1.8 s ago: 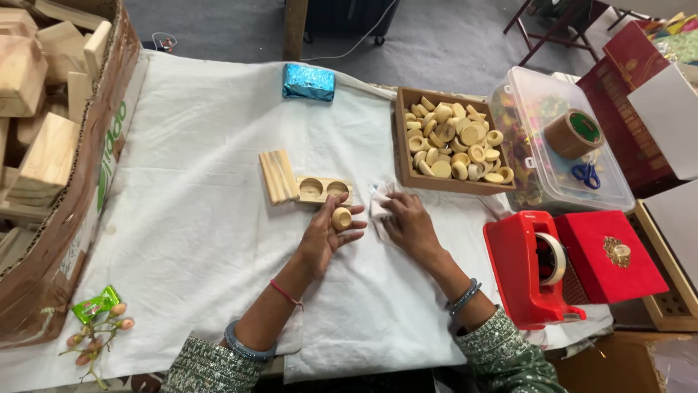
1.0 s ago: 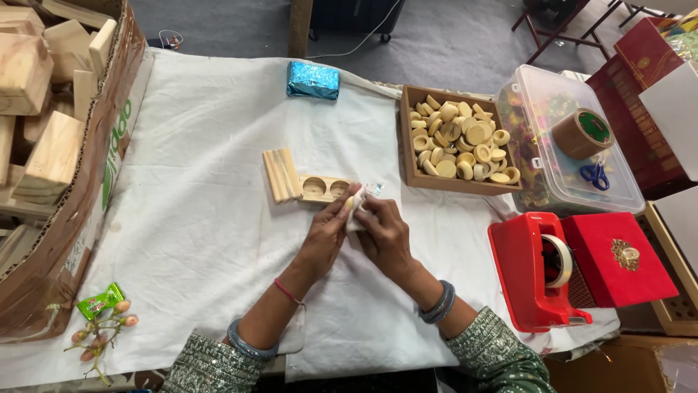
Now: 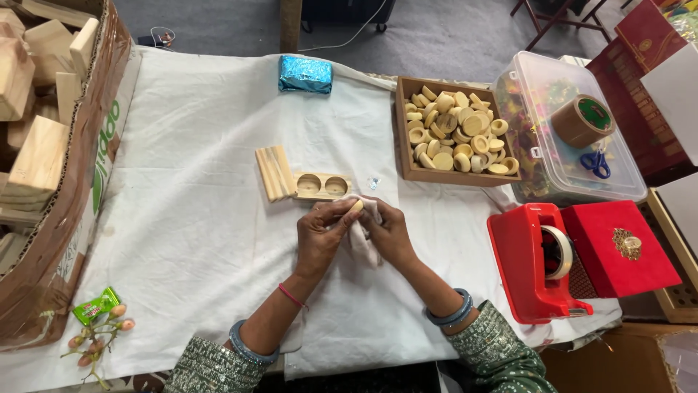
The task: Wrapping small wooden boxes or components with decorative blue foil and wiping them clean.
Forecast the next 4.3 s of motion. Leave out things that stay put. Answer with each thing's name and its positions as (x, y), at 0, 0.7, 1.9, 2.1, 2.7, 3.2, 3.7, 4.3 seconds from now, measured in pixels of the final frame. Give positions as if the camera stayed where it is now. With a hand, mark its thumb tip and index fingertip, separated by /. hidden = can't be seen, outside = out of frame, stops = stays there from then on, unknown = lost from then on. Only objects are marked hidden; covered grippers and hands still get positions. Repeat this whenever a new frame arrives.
small round wooden cup: (357, 206) (346, 198) (346, 200) (319, 187) (321, 182) (310, 187) stops
pale pink wiping cloth: (365, 231) (359, 217) (364, 240) (378, 202) (404, 217) stops
left hand: (355, 213)/(355, 200) (341, 205)/(347, 204) (341, 202)/(344, 199) (311, 185)/(314, 187) (260, 170)/(266, 169) (271, 173)/(273, 170) (321, 190)/(326, 187) (348, 201)/(368, 204)
right hand: (358, 216)/(356, 200) (364, 216)/(360, 197) (361, 214)/(357, 206) (379, 207)/(380, 195) (321, 190)/(322, 167) (312, 197)/(315, 182) (450, 153)/(452, 144) (407, 180)/(419, 168)

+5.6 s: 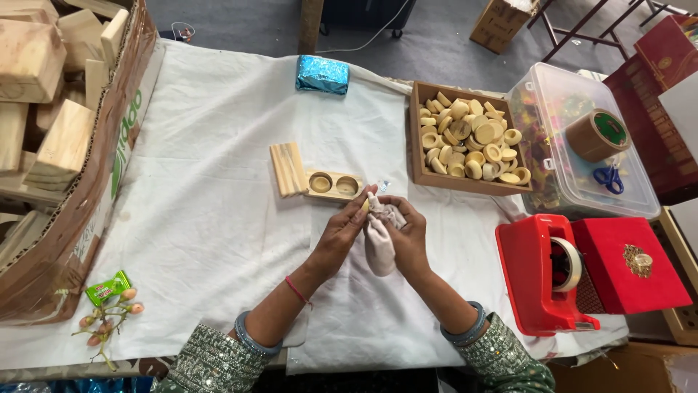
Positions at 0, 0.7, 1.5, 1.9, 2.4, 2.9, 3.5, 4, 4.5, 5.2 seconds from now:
small round wooden cup: (365, 204) (360, 207) (368, 216) (359, 203) (367, 203) (372, 206) (362, 199) (367, 206) (364, 205) (351, 201)
pale pink wiping cloth: (380, 238) (366, 223) (375, 226) (376, 228) (380, 249) (378, 240) (375, 248) (372, 246) (373, 235) (364, 251)
left hand: (360, 207)/(371, 187) (358, 207)/(366, 202) (365, 213)/(371, 216) (352, 204)/(359, 205) (364, 213)/(365, 206) (367, 215)/(370, 208) (360, 208)/(364, 201) (365, 215)/(367, 205) (366, 211)/(364, 211) (351, 205)/(359, 202)
right hand: (376, 215)/(376, 201) (368, 213)/(365, 191) (376, 215)/(372, 195) (374, 213)/(374, 195) (379, 220)/(372, 210) (380, 212)/(375, 193) (378, 217)/(375, 202) (373, 225)/(371, 210) (377, 212)/(373, 191) (364, 226)/(362, 211)

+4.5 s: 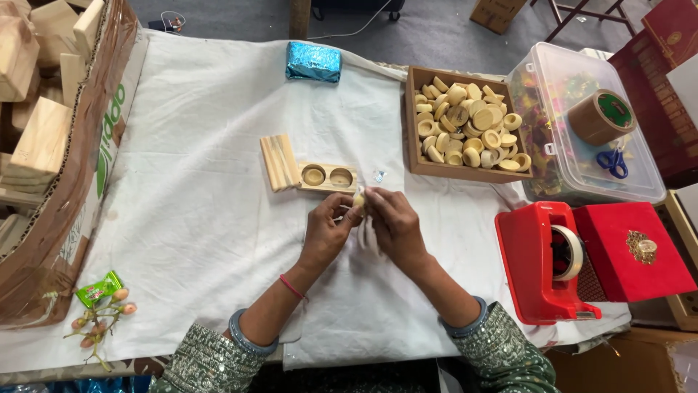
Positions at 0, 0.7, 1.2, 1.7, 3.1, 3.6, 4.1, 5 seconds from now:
small wooden box with swivel lid: (320, 176) (320, 176) (320, 176) (320, 176) (328, 181) (324, 183) (313, 188) (309, 188)
small round wooden cup: (359, 201) (346, 197) (354, 202) (340, 180) hidden hidden hidden hidden
pale pink wiping cloth: (370, 231) (361, 247) (382, 235) stops
left hand: (361, 207)/(360, 207) (346, 202)/(354, 198) (349, 200)/(357, 210) (270, 165)/(277, 161) (317, 197)/(321, 162) (319, 204)/(308, 157) (307, 211)/(296, 152) (274, 348)/(269, 341)
right hand: (372, 208)/(367, 187) (360, 223)/(358, 207) (351, 220)/(353, 193) (338, 190)/(342, 168) (341, 206)/(348, 157) (343, 202)/(347, 168) (337, 211)/(339, 174) (330, 211)/(332, 168)

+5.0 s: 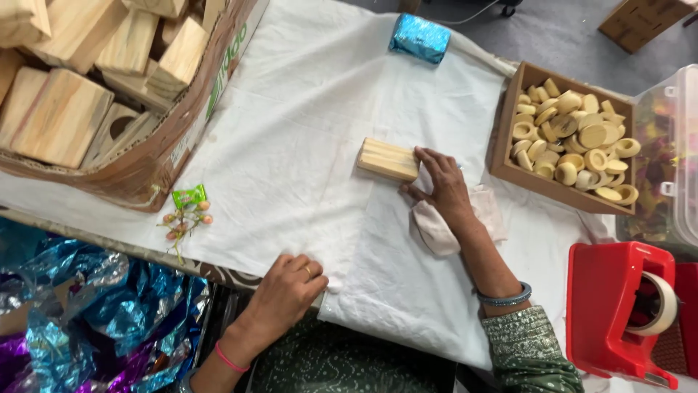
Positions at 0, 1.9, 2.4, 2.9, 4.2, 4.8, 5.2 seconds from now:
blue foil-wrapped box: (420, 38) (444, 28) (425, 37) (413, 36) (414, 18) stops
blue and silver foil sheet: hidden hidden hidden hidden (111, 236) (93, 242) (156, 241)
right hand: (402, 188)/(417, 146) (439, 52)/(453, 12) (424, 61)/(430, 19) (412, 57)/(430, 26) (428, 157)/(437, 125) (338, 220)/(327, 178) (221, 239)/(172, 228)

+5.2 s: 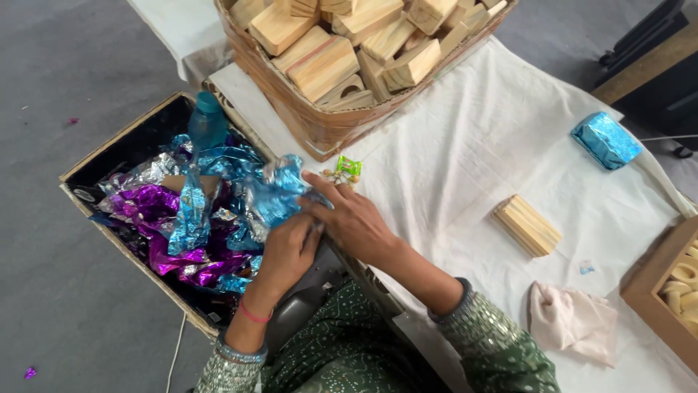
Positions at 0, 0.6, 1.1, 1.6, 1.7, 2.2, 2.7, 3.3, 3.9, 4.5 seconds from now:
blue and silver foil sheet: (278, 196) (266, 219) (214, 247) (261, 253) (265, 256) (284, 275) (291, 280) (291, 276) (389, 264) (458, 300)
crumpled blue foil scrap: hidden hidden hidden (283, 187) (286, 159) (247, 183) (188, 203) (36, 305) (54, 339) hidden
left hand: (315, 226)/(314, 218) (264, 229)/(242, 181) (241, 239)/(248, 223) (272, 256)/(271, 237) (276, 269)/(274, 246) (298, 270)/(294, 259) (299, 261)/(295, 231) (262, 223)/(266, 203) (255, 221)/(251, 209) (459, 281)/(475, 235)
right hand: (327, 224)/(300, 195) (311, 270)/(289, 247) (252, 258)/(255, 192) (293, 177)/(294, 178) (302, 160)/(298, 166) (261, 156)/(268, 160) (253, 195)/(239, 168) (320, 275)/(310, 266) (451, 265)/(437, 240) (514, 291)/(510, 267)

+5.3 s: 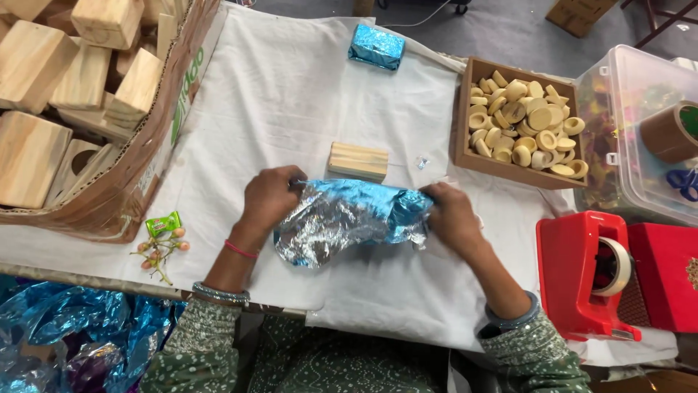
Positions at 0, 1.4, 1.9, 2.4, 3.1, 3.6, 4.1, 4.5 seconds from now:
small wooden box with swivel lid: (359, 162) (367, 157) (423, 145) (423, 145) (423, 145) (423, 145) (423, 145) (413, 150)
blue and silver foil sheet: (351, 218) (342, 220) (340, 192) (345, 187) (353, 190) (343, 187) (353, 191) (353, 191)
left hand: (302, 187)/(306, 181) (312, 187)/(313, 185) (321, 148)/(312, 148) (317, 155)/(310, 147) (367, 208)/(343, 154) (360, 213)/(351, 164) stops
right hand: (424, 203)/(420, 190) (368, 177)/(366, 138) (385, 194)/(382, 167) (366, 186)/(360, 163) (386, 150)/(388, 153) (346, 202)/(340, 182) (431, 151)/(436, 133) (412, 173)/(415, 133)

